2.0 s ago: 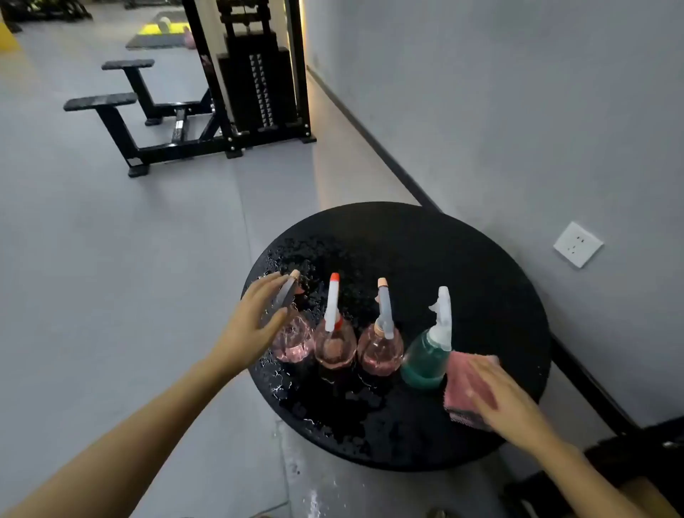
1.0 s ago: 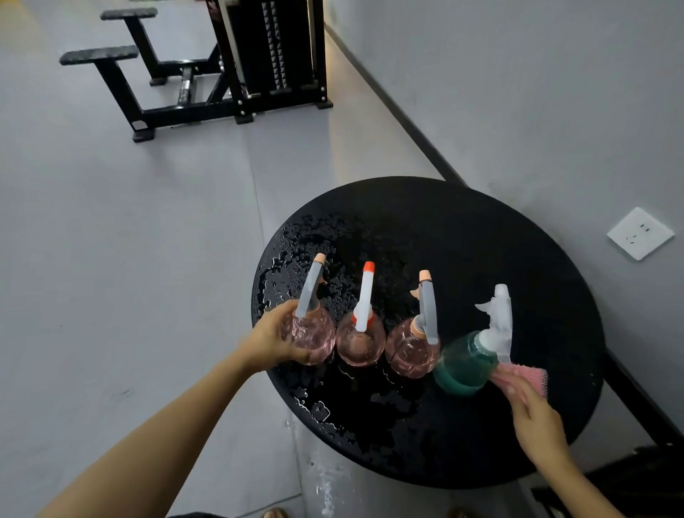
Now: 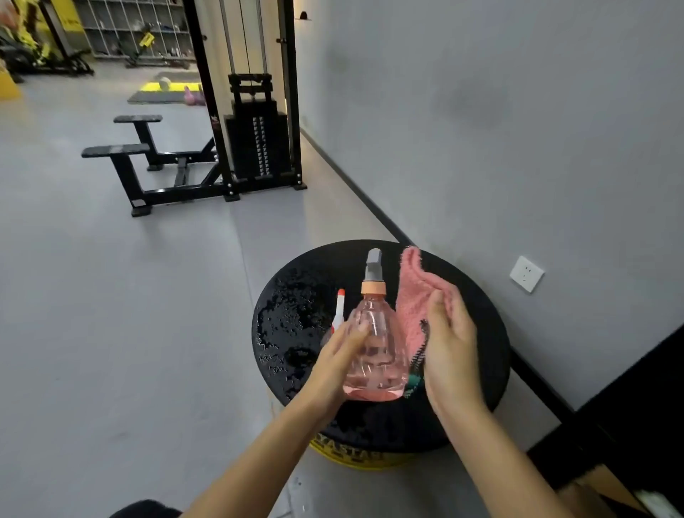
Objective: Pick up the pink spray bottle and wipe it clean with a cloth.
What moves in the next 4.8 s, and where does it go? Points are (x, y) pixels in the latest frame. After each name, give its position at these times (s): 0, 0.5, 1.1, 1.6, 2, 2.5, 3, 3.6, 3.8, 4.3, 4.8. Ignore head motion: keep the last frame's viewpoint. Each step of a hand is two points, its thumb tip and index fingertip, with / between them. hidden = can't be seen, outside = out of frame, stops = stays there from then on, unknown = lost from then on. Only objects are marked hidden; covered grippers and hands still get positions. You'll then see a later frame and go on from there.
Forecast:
pink spray bottle with grey and peach trigger: (375, 336) (380, 361) (387, 379) (388, 384) (376, 379) (368, 379) (368, 379) (370, 382) (376, 384) (376, 383) (372, 379)
pink cloth: (417, 304) (398, 313) (395, 345) (398, 353) (391, 372) (380, 383) (378, 386) (380, 378) (389, 349) (388, 346) (381, 372)
left hand: (374, 322)/(381, 319) (380, 328)/(403, 321) (394, 345)/(425, 337) (386, 346)/(418, 342) (379, 346)/(411, 340) (379, 354)/(410, 342) (382, 354)/(408, 349) (383, 360)/(407, 351) (382, 363)/(408, 352) (365, 356)/(397, 353) (364, 359)/(398, 351)
right hand: (432, 288)/(414, 272) (401, 319)/(399, 272) (396, 343)/(400, 285) (404, 341)/(400, 288) (382, 380)/(382, 315) (379, 395)/(383, 325) (378, 400)/(382, 329) (383, 387)/(383, 325) (388, 351)/(394, 295) (386, 354)/(392, 298) (373, 396)/(374, 329)

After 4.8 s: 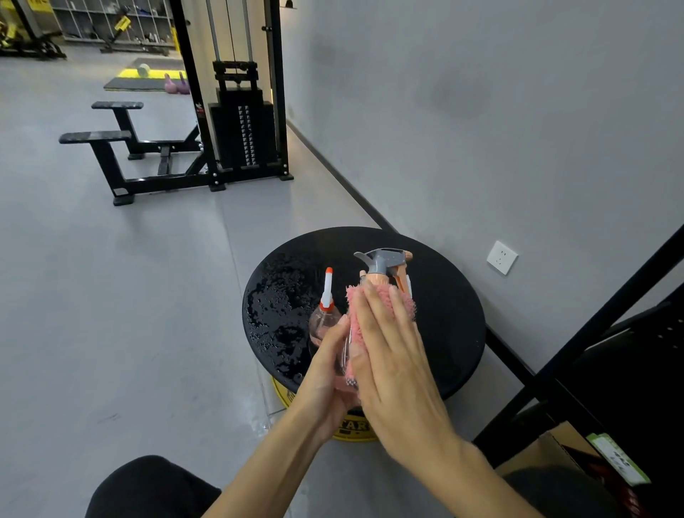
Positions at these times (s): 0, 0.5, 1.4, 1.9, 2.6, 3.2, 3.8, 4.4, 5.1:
pink cloth: (366, 318) (366, 319) (369, 288) (364, 294) (370, 296) (357, 293) (357, 304) (415, 247) (379, 260)
left hand: (351, 314)/(381, 309) (347, 317)/(377, 313) (350, 321)/(385, 321) (349, 318)/(381, 313) (357, 324)/(387, 327) (344, 313)/(374, 315) (348, 314)/(372, 320) (347, 318)/(374, 328) (366, 344)/(384, 337)
right hand: (359, 341)/(360, 285) (350, 354)/(357, 291) (367, 299)/(380, 252) (362, 315)/(372, 266) (370, 314)/(378, 269) (357, 305)/(361, 264) (342, 320)/(360, 274) (418, 248)/(412, 227) (371, 280)/(378, 246)

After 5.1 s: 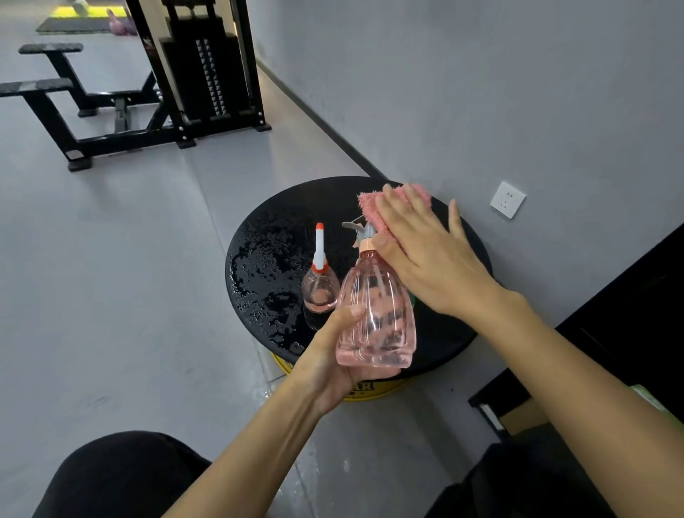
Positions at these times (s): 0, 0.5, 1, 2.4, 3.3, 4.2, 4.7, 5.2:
pink cloth: (385, 206) (381, 202) (375, 210) (383, 206) (389, 214) (397, 222) (391, 221) (389, 224)
left hand: (378, 317)/(395, 302) (380, 331)/(400, 312) (384, 332)/(403, 311) (387, 328)/(393, 302) (389, 329)/(396, 304) (386, 331)/(400, 308) (391, 327)/(400, 306) (392, 332)/(400, 307)
right hand: (377, 233)/(382, 189) (381, 228)/(388, 186) (369, 238)/(372, 192) (366, 239)/(356, 202) (375, 257)/(358, 211) (372, 265)/(360, 217) (370, 267)/(352, 222) (375, 259)/(349, 232)

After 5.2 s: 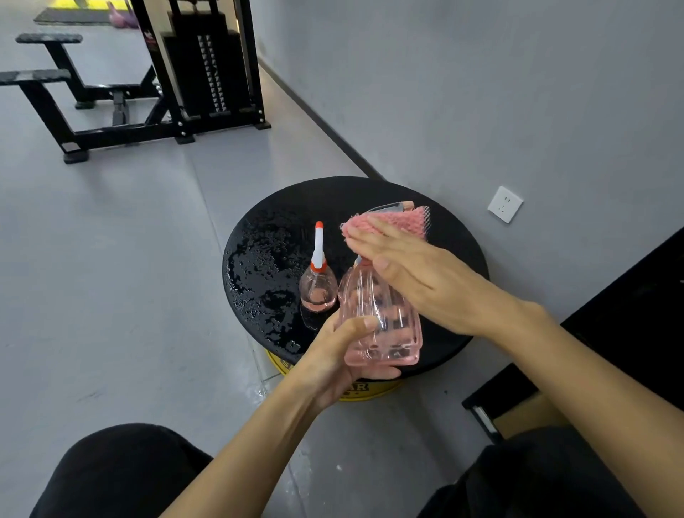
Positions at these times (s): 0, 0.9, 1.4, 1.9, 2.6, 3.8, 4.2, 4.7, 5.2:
pink cloth: (390, 223) (377, 219) (375, 216) (387, 212) (380, 215) (394, 207) (378, 222) (367, 259) (358, 271)
left hand: (392, 330)/(399, 307) (400, 337)/(402, 305) (396, 338)/(402, 309) (399, 338)/(402, 307) (397, 338)/(400, 306) (402, 340)/(398, 304) (395, 335)/(398, 305) (401, 344)/(395, 312) (379, 331)/(392, 309)
right hand: (376, 257)/(350, 230) (376, 240)/(363, 204) (368, 239)/(360, 196) (365, 248)/(359, 208) (381, 245)/(357, 219) (372, 233)/(362, 196) (384, 254)/(357, 227) (385, 276)/(354, 250) (389, 308)/(351, 248)

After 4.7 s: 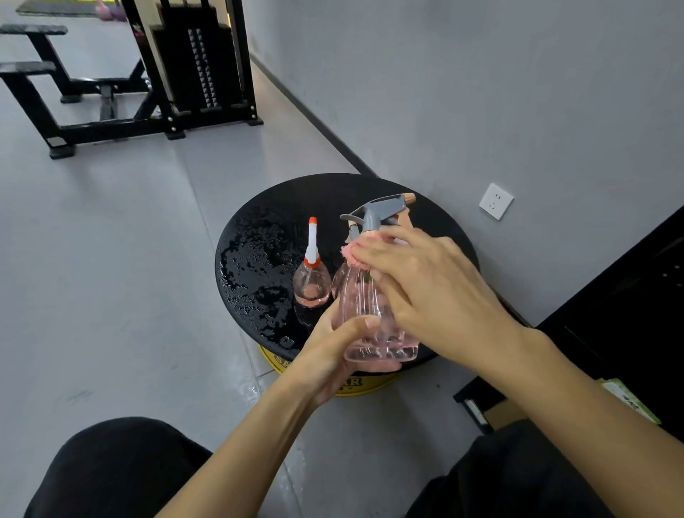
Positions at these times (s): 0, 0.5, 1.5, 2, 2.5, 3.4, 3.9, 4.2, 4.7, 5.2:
pink spray bottle with grey and peach trigger: (372, 296) (364, 293) (360, 290) stops
pink cloth: (361, 252) (352, 264) (352, 268) (354, 272) (372, 275) (357, 262) (359, 261) (366, 250) (365, 245) (356, 257)
left hand: (395, 334)/(388, 305) (373, 322)/(386, 302) (381, 320)/(380, 285) (381, 316)/(383, 296) (375, 315)/(381, 301) (373, 318)/(385, 299) (377, 319)/(390, 290) (381, 329)/(395, 301) (369, 322)/(389, 305) (378, 324)/(393, 321)
right hand: (379, 269)/(348, 243) (382, 300)/(345, 241) (352, 291)/(348, 234) (347, 301)/(353, 239) (336, 310)/(337, 252) (350, 286)/(351, 230) (362, 290)/(360, 230) (366, 264)/(368, 211) (368, 263)/(363, 218) (368, 275)/(359, 228)

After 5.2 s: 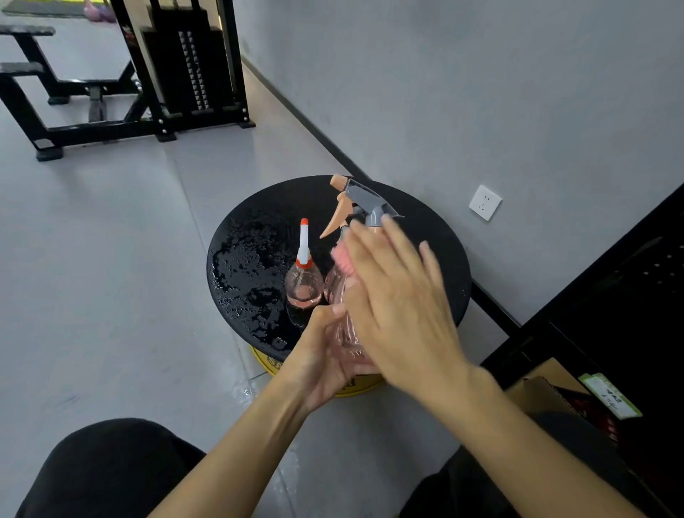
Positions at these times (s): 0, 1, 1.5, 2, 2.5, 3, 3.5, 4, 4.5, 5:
pink spray bottle with grey and peach trigger: (349, 286) (347, 287) (343, 289) (348, 290) (369, 303) (373, 306) (376, 311) (384, 313) (374, 307) (372, 310)
pink cloth: (345, 256) (341, 263) (354, 274) (362, 274) (374, 240) (371, 229) (358, 202) (356, 207) (350, 201) (328, 208)
left hand: (367, 321)/(382, 318) (348, 313)/(374, 307) (341, 305)/(367, 290) (351, 317)/(381, 296) (370, 336)/(398, 314) (368, 332)/(398, 306) (372, 324)/(393, 304) (377, 332)/(400, 300) (378, 334)/(392, 297) (381, 336)/(390, 292)
right hand: (357, 273)/(348, 227) (344, 303)/(335, 239) (343, 313)/(332, 247) (367, 294)/(356, 240) (389, 257)/(389, 206) (399, 254)/(387, 205) (370, 227)/(351, 174) (354, 231)/(358, 181) (356, 227)/(359, 178) (333, 232)/(330, 186)

